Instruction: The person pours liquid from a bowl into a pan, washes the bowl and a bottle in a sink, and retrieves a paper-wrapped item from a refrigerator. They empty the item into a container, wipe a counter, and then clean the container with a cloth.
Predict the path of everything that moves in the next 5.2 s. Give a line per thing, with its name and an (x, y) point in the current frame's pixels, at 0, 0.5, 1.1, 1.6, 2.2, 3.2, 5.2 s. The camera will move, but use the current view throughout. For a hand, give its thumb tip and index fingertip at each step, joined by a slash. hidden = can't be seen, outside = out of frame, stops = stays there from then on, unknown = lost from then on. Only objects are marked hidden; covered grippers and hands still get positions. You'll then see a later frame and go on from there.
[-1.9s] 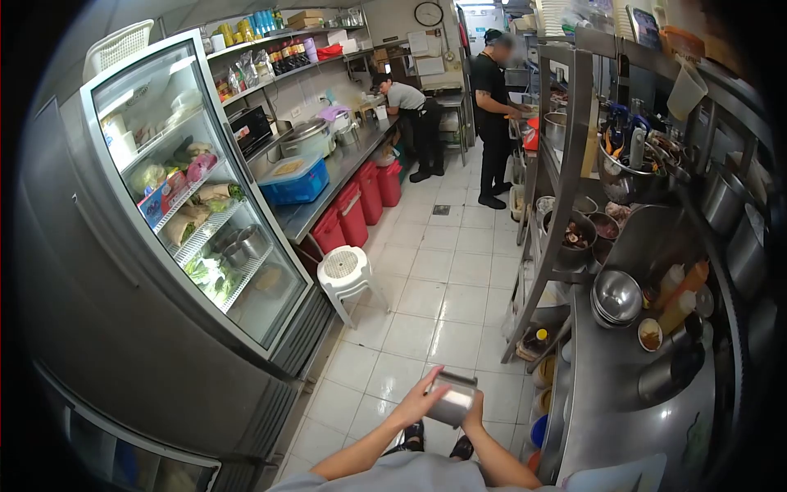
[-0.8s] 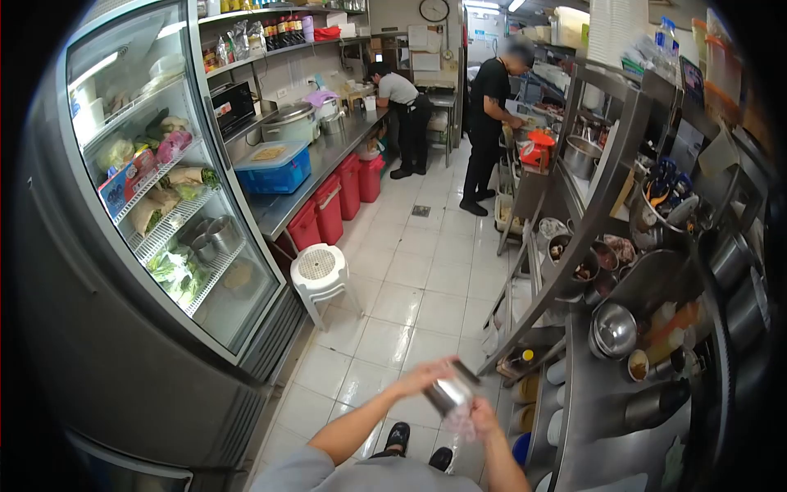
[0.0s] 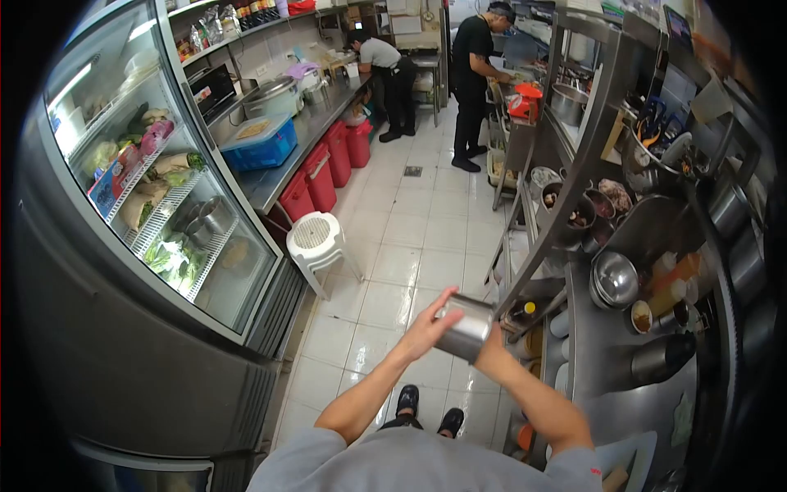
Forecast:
stainless steel container: (465, 327) (446, 324) (459, 334) (400, 293) (463, 325) (472, 359) (463, 293)
pale pink cloth: (480, 365) (468, 359) (471, 345) (477, 370) hidden (475, 398) hidden
left hand: (460, 315)/(458, 289) (427, 306)/(444, 300) (441, 314)/(458, 307) (379, 280)/(406, 282) (439, 294)/(463, 292) (473, 343)/(476, 325) (350, 239)/(345, 242)
right hand: (452, 337)/(452, 319) (483, 351)/(471, 349) (470, 330)/(462, 336) (485, 367)/(473, 361) (462, 320)/(458, 309) (485, 361)/(474, 355) (465, 278)/(468, 281)

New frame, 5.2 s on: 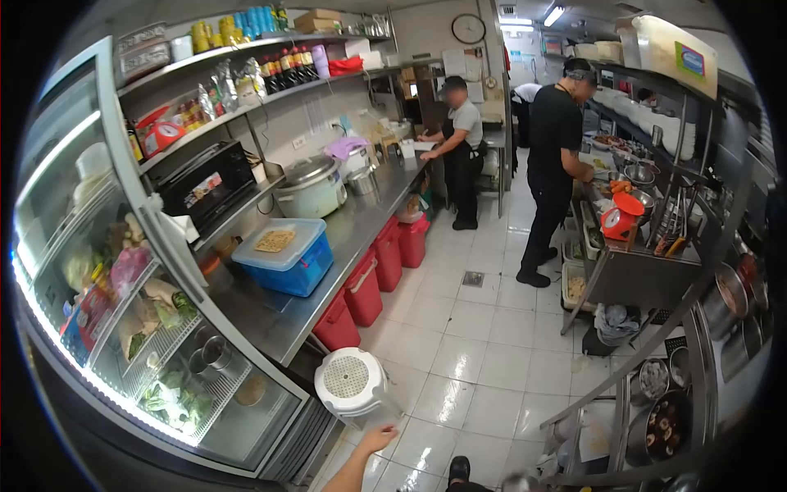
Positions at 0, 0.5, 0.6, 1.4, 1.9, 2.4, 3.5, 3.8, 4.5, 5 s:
stainless steel container: (518, 483) (516, 372) (514, 352) (450, 192) (421, 166) (402, 155) (396, 162) (395, 152) (391, 149) (388, 157)
purple cloth: (347, 146) (347, 146) (347, 146) (347, 146) (351, 142) (346, 145) (401, 167) (402, 163) (408, 161) (400, 157)

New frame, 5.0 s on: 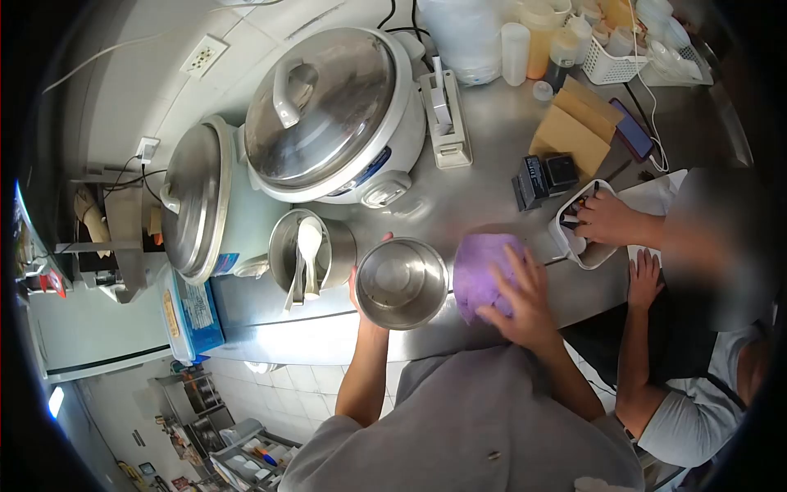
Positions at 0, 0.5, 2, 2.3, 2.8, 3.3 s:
stainless steel container: (401, 284) (424, 282) (457, 301) (407, 252) (420, 317) (341, 408)
purple cloth: (487, 276) (472, 310) (465, 342) (495, 309) (479, 369) (449, 455)
left hand: (356, 264)/(391, 239) (398, 287)/(408, 236) (453, 295)/(453, 249) (358, 235)/(379, 212) (418, 320)/(410, 269) (292, 413)/(299, 372)
right hand: (491, 303)/(493, 268) (471, 300)/(468, 289) (440, 301)/(430, 284) (505, 293)/(494, 279) (424, 341)/(404, 309) (490, 398)/(462, 366)

